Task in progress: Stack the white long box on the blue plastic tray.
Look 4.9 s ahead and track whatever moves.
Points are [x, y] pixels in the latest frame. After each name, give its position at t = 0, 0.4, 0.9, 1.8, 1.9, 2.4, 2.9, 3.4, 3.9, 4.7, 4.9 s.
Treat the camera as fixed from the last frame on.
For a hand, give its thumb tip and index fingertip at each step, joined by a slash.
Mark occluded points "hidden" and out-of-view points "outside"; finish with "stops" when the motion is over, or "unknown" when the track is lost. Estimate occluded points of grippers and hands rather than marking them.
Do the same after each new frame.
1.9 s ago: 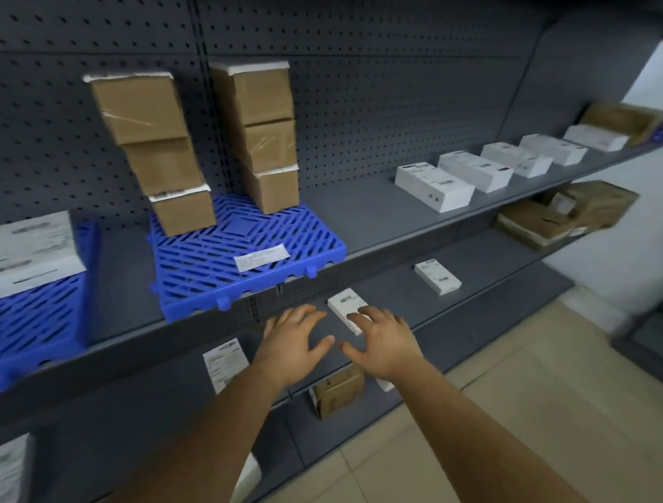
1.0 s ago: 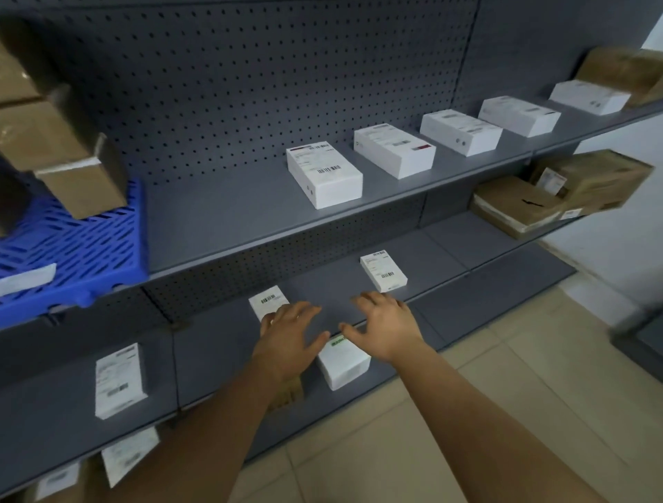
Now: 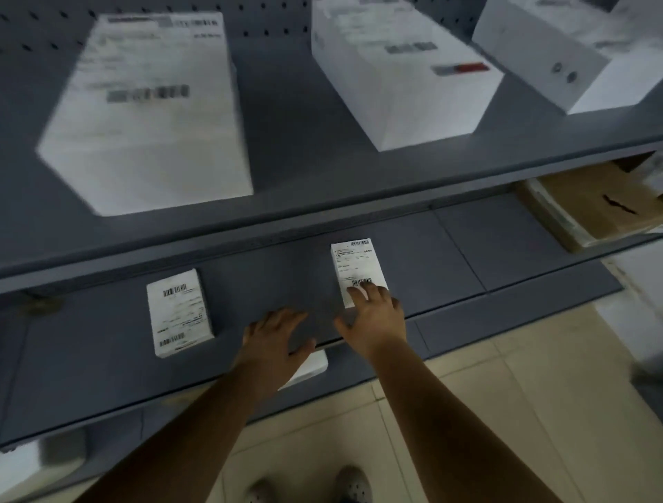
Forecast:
flat white box with barcode label: [357, 270] [357, 270] [358, 269] [273, 278] [267, 281] [248, 289] [185, 347] outside hidden hidden hidden
flat white box with barcode label: [178, 312] [178, 312] [178, 312] [179, 308] [182, 308] [158, 301] [55, 382] outside hidden hidden hidden
left hand: [311, 339]/[303, 309] [337, 315]/[324, 293] [318, 315]/[302, 293] [207, 321]/[183, 296] [210, 323]/[185, 297] [176, 327]/[161, 296] [50, 454]/[42, 389] unknown
right hand: [336, 314]/[351, 284] [347, 303]/[354, 272] [337, 303]/[346, 265] [246, 317]/[257, 281] [239, 319]/[249, 283] [207, 333]/[227, 293] [105, 438]/[156, 368] unknown

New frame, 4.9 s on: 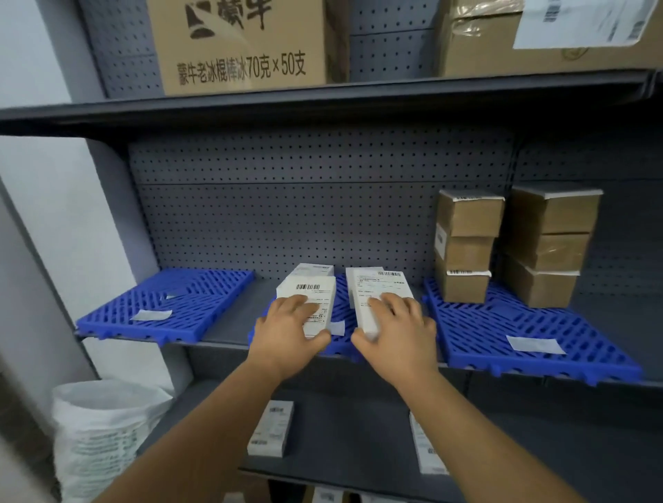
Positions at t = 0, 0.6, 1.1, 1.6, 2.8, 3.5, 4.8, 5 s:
flat white box with barcode label: [381, 300] [370, 266] [355, 268] [368, 281] stops
flat white box with barcode label: [307, 303] [301, 263] [312, 264] [305, 276] stops
flat white box with barcode label: [428, 448] [428, 448] [428, 448] [428, 448] [428, 448] [432, 439] [348, 424] [341, 424]
left hand: [327, 329]/[316, 300] [315, 277]/[308, 259] [320, 259]/[310, 241] [303, 337]/[308, 310] [356, 464]/[361, 440] [403, 462]/[396, 439] [292, 440]/[284, 414] [285, 442]/[276, 417]
right hand: [356, 329]/[371, 297] [344, 279]/[359, 261] [333, 261]/[354, 252] [330, 336]/[349, 321] [375, 469]/[392, 458] [414, 465]/[424, 443] [329, 445]/[339, 426] [322, 447]/[332, 428]

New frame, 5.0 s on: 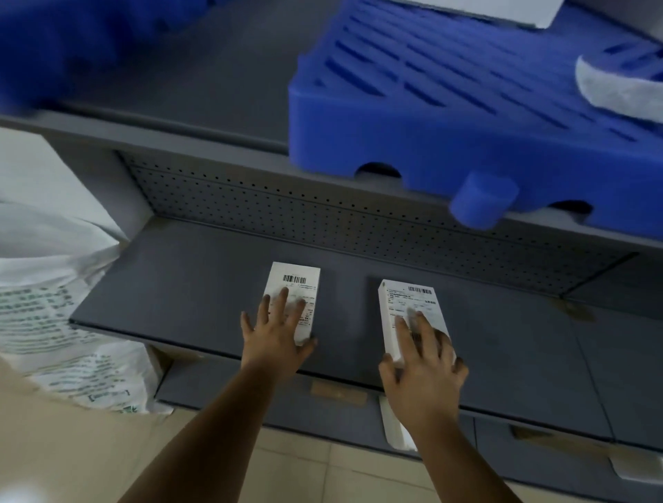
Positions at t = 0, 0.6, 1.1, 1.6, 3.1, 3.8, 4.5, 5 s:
flat white box with barcode label: [412, 319] [437, 331] [581, 477] hidden outside outside stops
flat white box with barcode label: [290, 299] [304, 296] [340, 359] [438, 433] outside outside stops
left hand: [316, 336]/[299, 295] [325, 343]/[318, 302] outside/[402, 462] unknown
right hand: [390, 360]/[401, 326] [410, 380]/[426, 341] outside unknown

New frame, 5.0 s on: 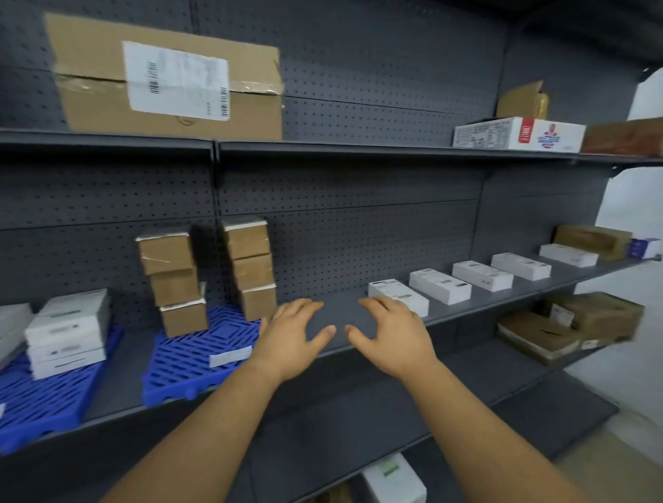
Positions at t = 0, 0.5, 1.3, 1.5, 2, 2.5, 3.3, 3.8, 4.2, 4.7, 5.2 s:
thick long white box with barcodes: [568, 254] [568, 254] [568, 254] [568, 254] [568, 254] [568, 254] [568, 254] [566, 253] [563, 250] [552, 246] [555, 253]
left hand: [333, 325]/[322, 298] [436, 307]/[423, 287] [544, 279]/[531, 265] [572, 272]/[558, 258] [594, 267]/[579, 255] [585, 255]/[574, 245] [590, 251]/[576, 244] [584, 256]/[569, 249] [574, 251]/[559, 243] [553, 262]/[532, 255] [550, 262]/[532, 257]
right hand: [349, 326]/[361, 298] [442, 309]/[450, 291] [555, 276]/[553, 263] [581, 274]/[582, 258] [598, 265]/[598, 253] [597, 254]/[598, 244] [589, 252]/[584, 243] [577, 260]/[571, 250] [574, 256]/[568, 250] [566, 252]/[559, 246] [568, 257]/[560, 251]

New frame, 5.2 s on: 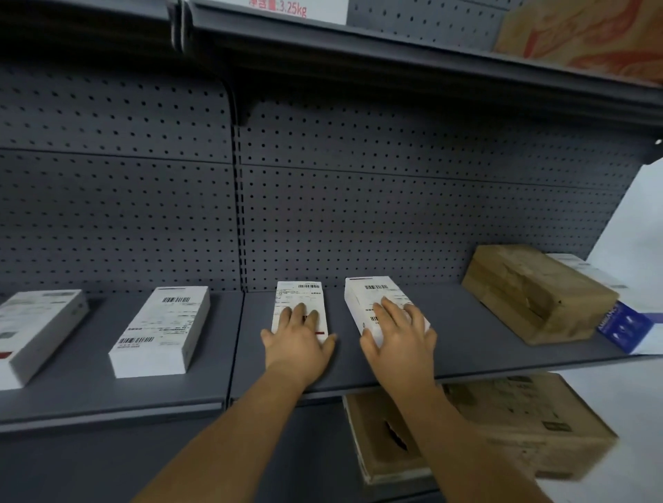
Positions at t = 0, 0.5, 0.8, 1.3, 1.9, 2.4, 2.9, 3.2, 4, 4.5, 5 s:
thick long white box with barcodes: [380, 308] [355, 302] [300, 283] [163, 315] outside outside outside outside hidden outside hidden
thick long white box with red mark: [299, 311] [262, 289] [208, 278] [19, 329] outside outside hidden hidden hidden hidden hidden
left hand: [333, 331]/[315, 309] [285, 309]/[278, 290] [229, 309]/[224, 287] [28, 380]/[34, 348] outside unknown
right hand: [369, 331]/[377, 310] [336, 329]/[348, 307] [275, 317]/[290, 291] [128, 370]/[150, 327] outside outside unknown

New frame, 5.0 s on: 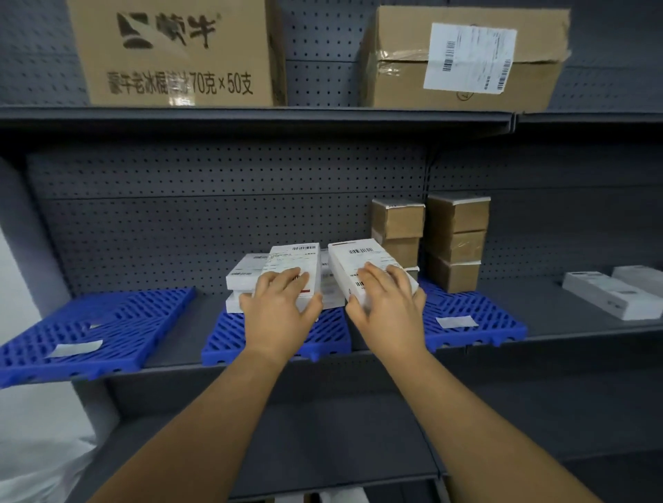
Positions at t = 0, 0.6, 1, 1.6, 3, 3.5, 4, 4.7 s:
thick long white box with barcodes: [368, 270] [258, 261] [218, 239] [161, 268] [164, 297] [164, 297] [164, 297] hidden
thick long white box with red mark: [291, 273] [176, 265] [142, 243] [73, 268] [73, 301] [73, 301] hidden hidden
left hand: [317, 293]/[306, 279] [181, 281]/[181, 267] [142, 256]/[145, 245] [56, 276]/[68, 266] [58, 314]/[89, 289] [203, 329]/[213, 297] [349, 322]/[353, 294] [509, 311]/[506, 288]
right hand: [353, 297]/[361, 273] [223, 287]/[236, 264] [179, 258]/[193, 241] [107, 285]/[121, 269] [89, 321]/[126, 299] [218, 334]/[250, 307] [365, 338]/[392, 314] [530, 327]/[555, 310]

